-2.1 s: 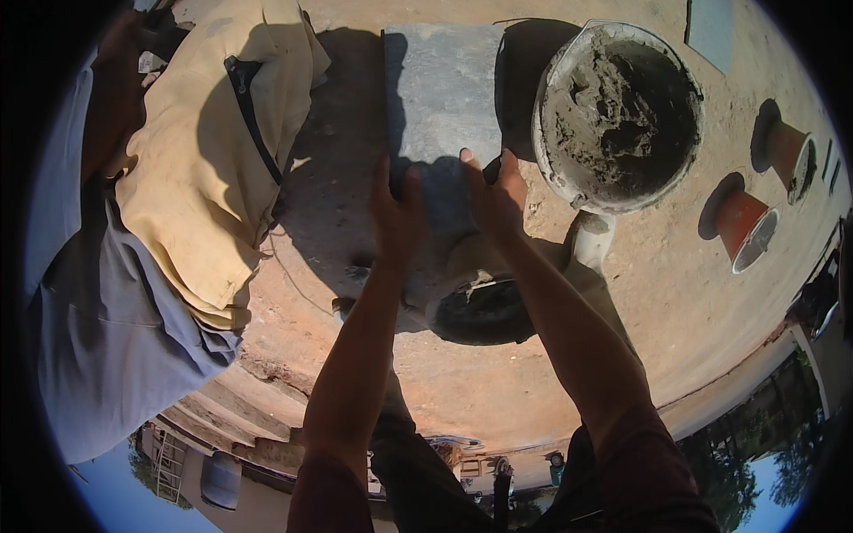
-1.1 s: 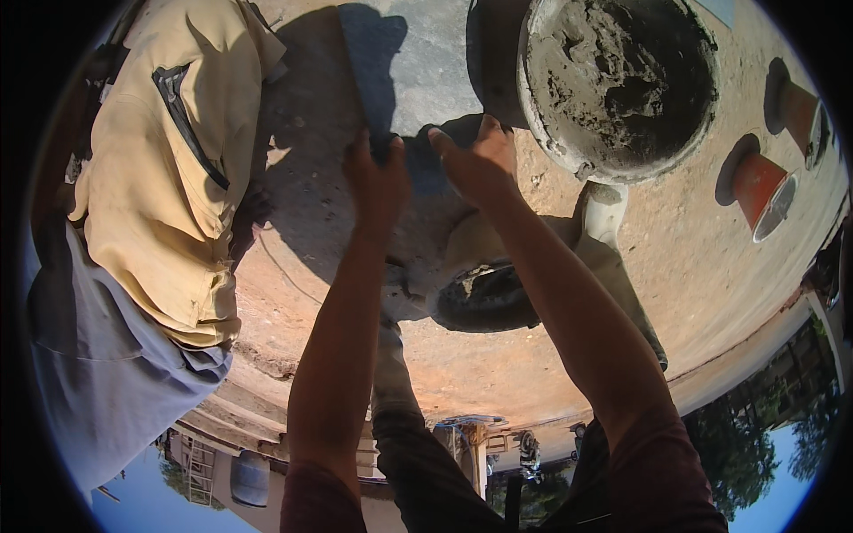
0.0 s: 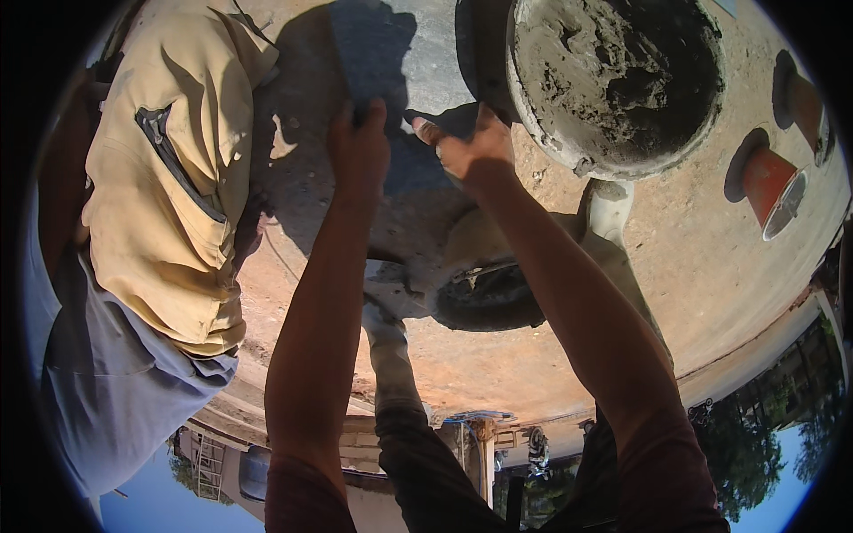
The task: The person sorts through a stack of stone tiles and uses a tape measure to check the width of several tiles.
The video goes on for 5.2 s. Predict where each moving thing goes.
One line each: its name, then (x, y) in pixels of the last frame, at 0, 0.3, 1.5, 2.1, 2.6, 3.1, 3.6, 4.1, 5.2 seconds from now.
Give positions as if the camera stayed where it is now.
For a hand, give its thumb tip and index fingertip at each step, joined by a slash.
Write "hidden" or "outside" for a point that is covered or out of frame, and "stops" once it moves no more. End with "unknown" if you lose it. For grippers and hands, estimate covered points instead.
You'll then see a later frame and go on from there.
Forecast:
gray rectangular stone tile: (404, 80) (405, 74) (410, 82) (409, 84) (411, 89) (420, 97) (416, 93) (417, 109) (417, 109)
left hand: (378, 97)/(369, 99) (379, 102)/(365, 101) (377, 134)/(362, 124) (380, 130)/(362, 123) (389, 130)/(374, 125) (395, 154)/(383, 143) (393, 190)/(384, 179) (392, 195)/(381, 182) (514, 469)/(512, 461)
right hand: (414, 127)/(487, 108) (414, 125)/(486, 104) (429, 134)/(486, 111) (435, 130)/(490, 116) (447, 128)/(470, 124) (451, 144)/(470, 141) (457, 172)/(479, 168) (452, 181)/(465, 174) (708, 391)/(708, 398)

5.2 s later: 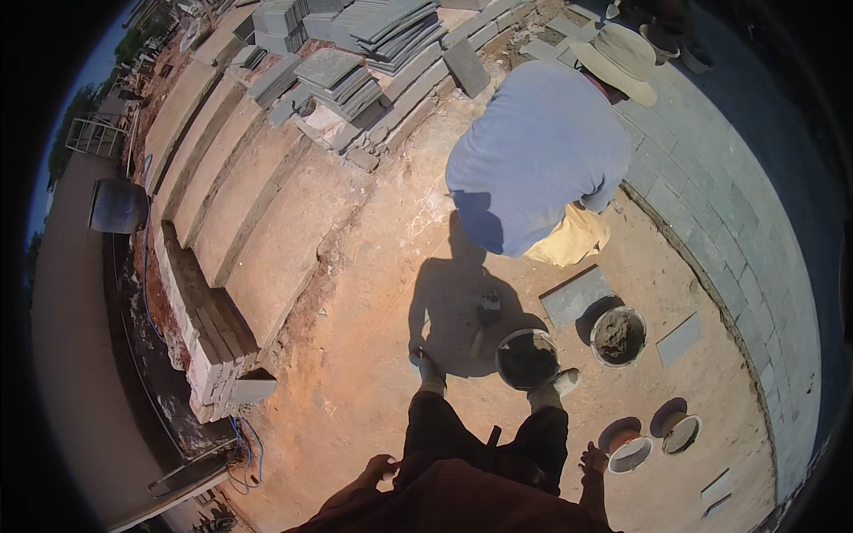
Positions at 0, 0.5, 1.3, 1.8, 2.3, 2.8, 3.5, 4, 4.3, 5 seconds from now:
tape measure with wrist strap: (305, 107) (305, 107) (305, 107) (307, 117) (265, 111) (277, 118) (286, 124) stops
left hand: (401, 464)/(394, 463) (336, 424)/(340, 425) (231, 252)/(236, 254) (223, 176)/(226, 177) (268, 127)/(271, 131) (274, 125)/(276, 127) stops
right hand: (587, 441)/(583, 449) (467, 349)/(478, 347) (304, 205)/(318, 203) (309, 130)/(329, 122) (271, 130)/(281, 120) (281, 135)/(285, 126) (292, 148)/(297, 137) stops

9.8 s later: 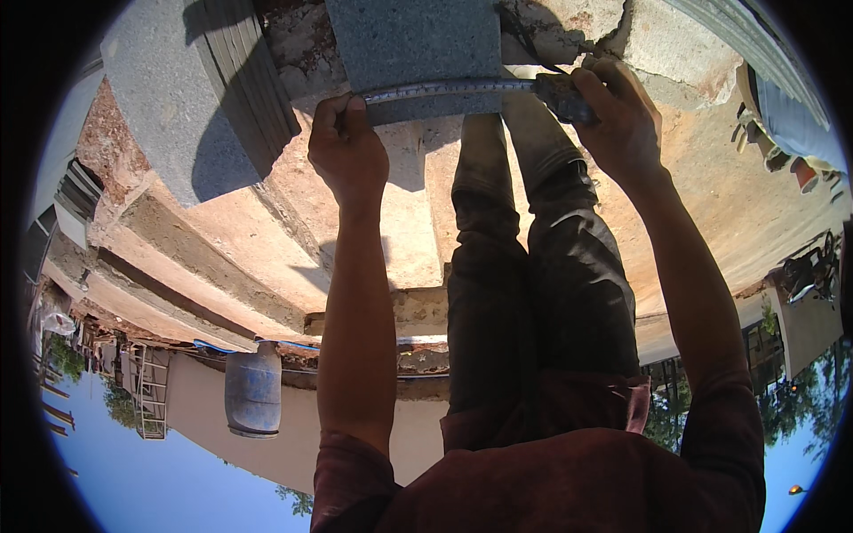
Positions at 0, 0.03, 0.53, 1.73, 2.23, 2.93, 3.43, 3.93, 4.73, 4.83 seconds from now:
tape measure with wrist strap: (564, 99) (564, 99) (562, 98) (564, 98) (525, 155) (622, 36) stops
speckled gray stone tile: (416, 36) (416, 36) (416, 36) (416, 36) (416, 36) outside (286, 47) (233, 67) (229, 78) (223, 82)
left hand: (356, 101)/(358, 102) (356, 101)/(358, 101) (356, 101)/(359, 102) (354, 102)/(358, 103) (397, 155)/(383, 138) (388, 128)/(383, 110) (254, 242)/(256, 210) (230, 209)/(222, 194) (167, 136)/(170, 124) (168, 139)/(172, 127)
right hand: (584, 106)/(573, 74) (584, 107)/(573, 74) (583, 103)/(575, 76) (584, 106)/(569, 76) (543, 164)/(542, 133) (529, 49)/(519, 44) (320, 88)/(344, 70) (241, 132)/(270, 82) (209, 128)/(246, 85) (206, 132)/(242, 93)

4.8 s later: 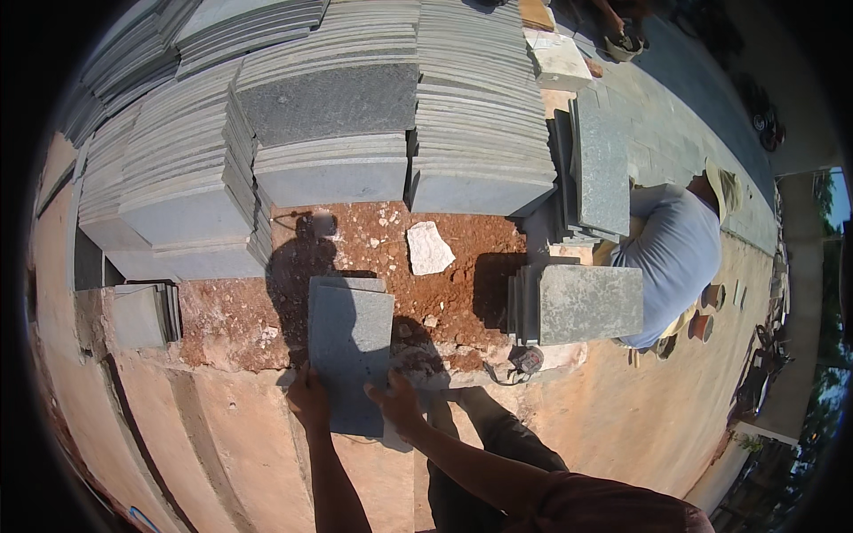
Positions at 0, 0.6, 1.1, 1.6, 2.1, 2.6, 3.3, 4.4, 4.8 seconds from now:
left hand: (310, 370)/(307, 363) (315, 367)/(312, 359) (316, 373)/(311, 365) (307, 372)/(303, 367) (304, 410)/(303, 407) (312, 412)/(308, 406) (309, 410)/(305, 400) (312, 371)/(310, 360) (317, 427)/(318, 419)
right hand: (365, 386)/(377, 375) (361, 371)/(379, 365) (362, 386)/(383, 367) (353, 418)/(373, 397) (348, 434)/(368, 413) (361, 436)/(378, 412) (359, 430)/(385, 404) (358, 408)/(385, 379) (359, 343)/(390, 306)

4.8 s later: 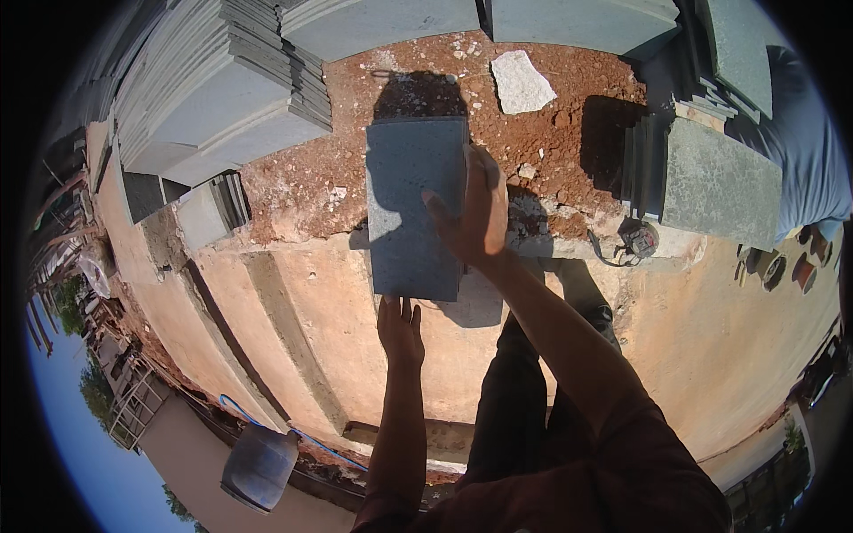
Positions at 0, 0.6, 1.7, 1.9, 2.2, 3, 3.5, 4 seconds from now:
speckled gray stone tile: (416, 208) (390, 214) (426, 195) (419, 198) (432, 199) (421, 203) stops
left hand: (385, 294)/(390, 283) (408, 275)/(412, 262) (393, 248)/(404, 235) (384, 257)/(397, 246) (388, 253)/(403, 245) (435, 294)/(438, 283) (461, 308)/(444, 300) (522, 347)/(500, 335)
right hand: (430, 193)/(470, 146) (420, 129)/(443, 108) (475, 249)/(461, 247) (467, 258)/(452, 256) (469, 254)/(457, 257) (649, 359)/(649, 364) (663, 366)/(658, 364) (683, 365)/(676, 364)

